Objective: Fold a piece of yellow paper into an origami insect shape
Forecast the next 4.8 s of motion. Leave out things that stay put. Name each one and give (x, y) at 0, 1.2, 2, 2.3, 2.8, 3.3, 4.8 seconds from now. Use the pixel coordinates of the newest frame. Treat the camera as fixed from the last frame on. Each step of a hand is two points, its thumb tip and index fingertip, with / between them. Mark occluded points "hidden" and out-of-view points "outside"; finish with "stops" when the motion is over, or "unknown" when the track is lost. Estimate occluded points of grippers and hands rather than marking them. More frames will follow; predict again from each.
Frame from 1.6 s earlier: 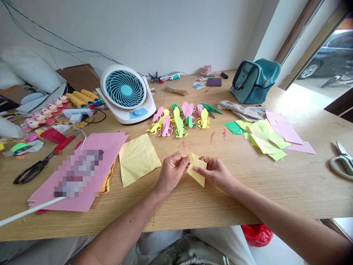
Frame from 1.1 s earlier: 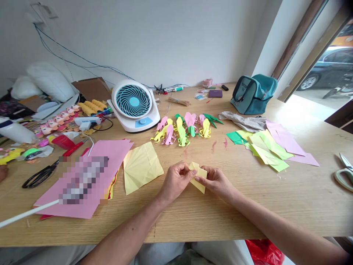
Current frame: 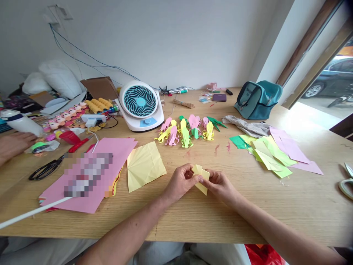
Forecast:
small folded yellow origami paper: (201, 178) (200, 180) (199, 185) (198, 185) (202, 179) (201, 179) (200, 175)
left hand: (203, 177)/(199, 176) (196, 168)/(190, 181) (201, 173)/(195, 179) (198, 170)/(197, 179) (202, 175)/(196, 179) (200, 172)/(196, 179) (198, 168)/(193, 180)
right hand: (199, 180)/(204, 185) (199, 183)/(203, 187) (195, 186)/(202, 190) (194, 188)/(197, 189) (198, 181)/(203, 185) (198, 183)/(202, 185) (199, 183)/(201, 188)

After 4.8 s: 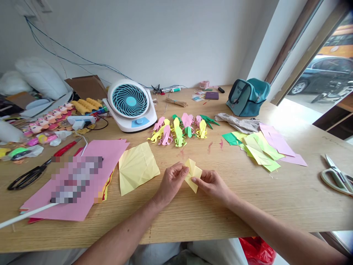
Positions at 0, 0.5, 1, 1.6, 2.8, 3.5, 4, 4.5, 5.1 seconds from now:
small folded yellow origami paper: (192, 174) (187, 167) (190, 162) (191, 166) (196, 163) (197, 163) (193, 167) (193, 172) (197, 181)
left hand: (191, 168)/(186, 179) (189, 167)/(185, 171) (193, 168)/(190, 172) (193, 174)/(192, 173) (191, 176)/(188, 182) (190, 174)/(190, 176) (192, 173)/(191, 171) (186, 173)/(190, 173) (191, 182)/(193, 184)
right hand: (192, 183)/(194, 187) (190, 182)/(193, 187) (192, 176)/(194, 184) (195, 175)/(198, 178) (200, 168)/(202, 174) (202, 165)/(204, 167) (196, 174)/(199, 173) (202, 174)/(197, 169) (212, 183)/(206, 182)

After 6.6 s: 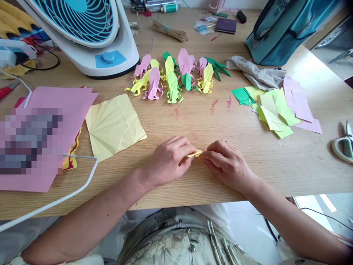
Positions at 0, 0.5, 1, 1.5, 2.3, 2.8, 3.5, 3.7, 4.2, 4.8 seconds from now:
small folded yellow origami paper: (195, 154) (192, 163) (191, 164) (192, 164) (191, 161) (190, 157) (188, 156) (185, 156) (193, 159) (192, 162)
left hand: (192, 155)/(197, 155) (191, 152)/(194, 153) (192, 156)/(193, 156) (189, 157)/(190, 159) (186, 161)/(188, 166) (188, 167)/(195, 161) (190, 172)/(197, 161) (191, 174)/(196, 164) (189, 166)/(192, 166) (192, 162)/(194, 160)
right hand: (206, 157)/(201, 159) (205, 164)/(202, 157) (201, 159)/(198, 159) (201, 159)/(200, 160) (208, 163)/(200, 166) (213, 171)/(197, 165) (211, 170)/(197, 162) (210, 172)/(196, 163) (207, 169)/(195, 161) (205, 160)/(196, 161)

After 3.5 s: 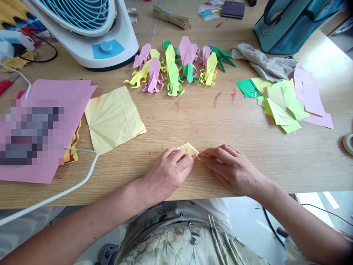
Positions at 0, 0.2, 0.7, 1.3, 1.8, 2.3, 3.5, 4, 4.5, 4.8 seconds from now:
small folded yellow origami paper: (188, 150) (185, 151) (193, 154) (192, 157) (192, 157) (192, 155) (188, 155) (190, 156) (191, 154) (189, 147)
left hand: (190, 166)/(198, 156) (191, 169)/(196, 158) (188, 160)/(192, 161) (192, 156)/(195, 155) (189, 150)/(194, 153) (184, 160)/(193, 156) (188, 184)/(192, 154) (188, 177)/(192, 154) (191, 158)/(190, 153) (193, 150)/(191, 144)
right hand: (211, 165)/(197, 157) (211, 167)/(196, 157) (207, 164)/(195, 156) (205, 155)/(196, 156) (203, 151)/(197, 152) (205, 152)/(196, 153) (202, 163)/(191, 153) (202, 162)/(193, 154) (203, 155)/(197, 150) (201, 145)/(197, 148)

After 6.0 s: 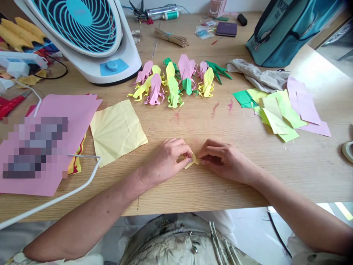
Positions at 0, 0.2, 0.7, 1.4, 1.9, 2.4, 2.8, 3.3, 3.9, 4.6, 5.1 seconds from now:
right hand: (203, 160)/(198, 162) (203, 161)/(196, 162) (202, 160)/(197, 162) (202, 161)/(200, 165) (202, 161)/(201, 164) (202, 161)/(202, 165) (203, 162)/(203, 164) (204, 161)/(204, 164) (203, 161)/(204, 164) (209, 167)/(205, 171) (211, 181)/(200, 164)

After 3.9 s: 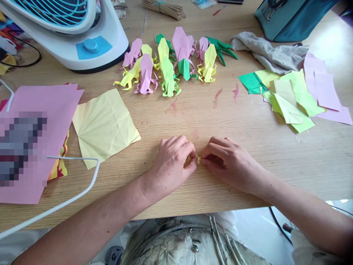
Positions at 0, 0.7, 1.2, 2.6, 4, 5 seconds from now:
small folded yellow origami paper: (198, 160) (199, 159) (198, 159) (193, 159) (196, 157) (192, 155)
right hand: (205, 159)/(205, 162) (211, 166)/(207, 170) (213, 180)/(201, 163) (202, 157)/(203, 162) (207, 173)/(196, 157) (209, 174)/(198, 159)

